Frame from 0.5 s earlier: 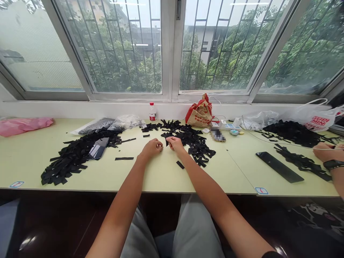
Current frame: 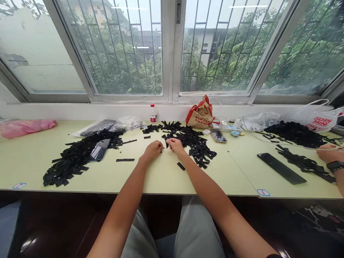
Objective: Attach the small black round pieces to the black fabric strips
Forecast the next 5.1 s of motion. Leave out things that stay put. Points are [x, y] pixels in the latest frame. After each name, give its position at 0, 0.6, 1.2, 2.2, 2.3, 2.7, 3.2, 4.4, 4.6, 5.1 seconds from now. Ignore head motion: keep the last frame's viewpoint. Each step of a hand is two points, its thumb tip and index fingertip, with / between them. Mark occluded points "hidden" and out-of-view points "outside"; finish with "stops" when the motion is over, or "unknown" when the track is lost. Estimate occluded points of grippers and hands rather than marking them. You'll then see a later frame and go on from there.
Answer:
black fabric strip: [167, 144] [165, 145] [165, 145] [163, 142] [163, 143] [164, 144] [164, 145] [175, 138] hidden hidden
short black fabric strip: [147, 137] [147, 137] [147, 137] [147, 137] [147, 137] [147, 137] [147, 137] hidden hidden [155, 140]
left hand: [163, 147]/[163, 148] [164, 141]/[164, 143] [163, 141]/[163, 138] [163, 141]/[161, 136] [163, 141]/[161, 136] [164, 142]/[161, 136] [164, 142]/[161, 136] [151, 143]/[150, 136] [152, 142]/[151, 135] [156, 140]/[157, 140]
right hand: [166, 140]/[167, 142] [165, 142]/[165, 143] [164, 142]/[164, 143] [164, 142]/[164, 144] [164, 142]/[163, 144] [164, 143]/[164, 146] [165, 143]/[164, 146] [175, 136]/[179, 131] [175, 137]/[180, 131] [175, 138]/[173, 134]

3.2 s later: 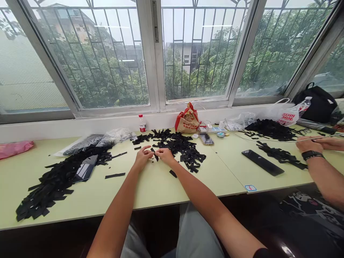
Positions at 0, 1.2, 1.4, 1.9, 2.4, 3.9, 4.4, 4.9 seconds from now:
black fabric strip: [155, 155] [165, 146] hidden hidden hidden hidden hidden hidden
short black fabric strip: [138, 148] hidden hidden [146, 151] [153, 147] [154, 148] [153, 148] [166, 145]
left hand: [154, 152]/[152, 146] [143, 154]/[141, 147] [143, 153]/[141, 146] [147, 151]/[148, 151] [152, 146]/[153, 152] [155, 151]/[156, 151] [153, 148]/[152, 150] [162, 159]/[166, 156]
right hand: [156, 153]/[155, 155] [165, 145]/[169, 139] [165, 145]/[170, 138] [165, 146]/[163, 143] [159, 147]/[156, 144] [155, 149]/[153, 149] [155, 151]/[155, 153] [166, 141]/[166, 142]

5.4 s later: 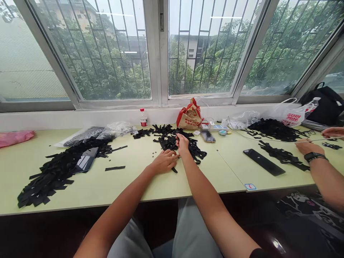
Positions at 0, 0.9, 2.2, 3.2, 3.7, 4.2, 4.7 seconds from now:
black fabric strip: hidden [167, 141] [159, 143] [160, 146] [161, 146] [162, 147] [163, 147]
left hand: [176, 163]/[182, 157] [162, 147]/[162, 149] [157, 142]/[155, 138] [157, 142]/[157, 144] [156, 143]/[157, 146] [150, 145]/[152, 147] [153, 153]/[157, 153]
right hand: [177, 134]/[177, 135] [166, 137]/[166, 137] [159, 142]/[158, 140] [158, 142]/[158, 143] [158, 142]/[158, 144] [159, 143]/[161, 145] [160, 143]/[162, 146]

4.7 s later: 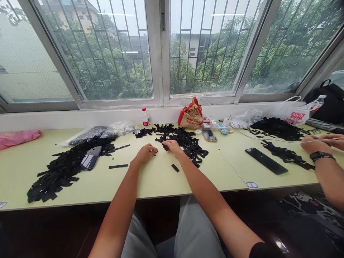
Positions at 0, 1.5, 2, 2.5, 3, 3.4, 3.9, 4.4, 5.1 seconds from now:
left hand: [155, 152]/[158, 152] [160, 145]/[159, 145] [159, 145]/[158, 145] [158, 144]/[156, 141] [158, 144]/[155, 139] [158, 144]/[155, 139] [158, 145]/[156, 140] [158, 146]/[155, 141] [159, 150]/[159, 149]
right hand: [162, 142]/[163, 144] [160, 144]/[160, 146] [160, 145]/[159, 146] [159, 145]/[159, 147] [159, 145]/[159, 146] [159, 145]/[159, 146] [158, 145]/[159, 147] [159, 146]/[159, 148] [176, 139]/[178, 134]

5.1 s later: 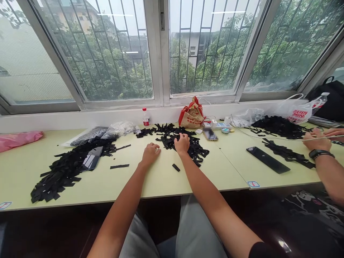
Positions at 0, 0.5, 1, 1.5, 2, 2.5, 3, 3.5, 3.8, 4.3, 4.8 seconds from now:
bunch of black fabric strips: [168, 142] [163, 141] [161, 145] [160, 146] [159, 146] [150, 148] stops
left hand: [160, 150]/[160, 149] [160, 146]/[159, 140] [159, 144]/[159, 144] [160, 143]/[160, 143] [160, 144]/[160, 143] [151, 144]/[148, 149] [143, 142]/[142, 145] [144, 143]/[144, 143] [144, 143]/[146, 143] [144, 142]/[145, 143] [146, 145]/[147, 145]
right hand: [177, 139]/[179, 134] [166, 140]/[165, 139] [163, 144]/[161, 144] [161, 143]/[163, 148] [162, 145]/[162, 146] [155, 146]/[156, 148] [154, 150]/[154, 153] [153, 147]/[153, 150] stops

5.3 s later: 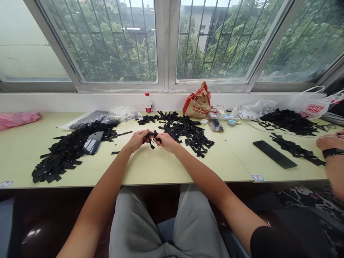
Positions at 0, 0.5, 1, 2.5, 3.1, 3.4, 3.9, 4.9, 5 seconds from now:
bunch of black fabric strips: [152, 138] [152, 140] [154, 140] [148, 142] [148, 145] [151, 148] [149, 144] [144, 132] [146, 132]
left hand: [149, 130]/[152, 133] [154, 135]/[153, 138] [154, 132]/[153, 135] [147, 143]/[146, 144] [150, 142]/[149, 144] [153, 142]/[151, 146] [151, 139]/[149, 142] [142, 131]/[143, 131] [144, 132]/[144, 133]
right hand: [155, 138]/[154, 138] [153, 141]/[153, 141] [155, 140]/[155, 138] [153, 140]/[151, 142] [152, 141]/[155, 145] [154, 140]/[157, 145] [154, 139]/[153, 142] [146, 138]/[146, 137] [147, 136]/[145, 139]

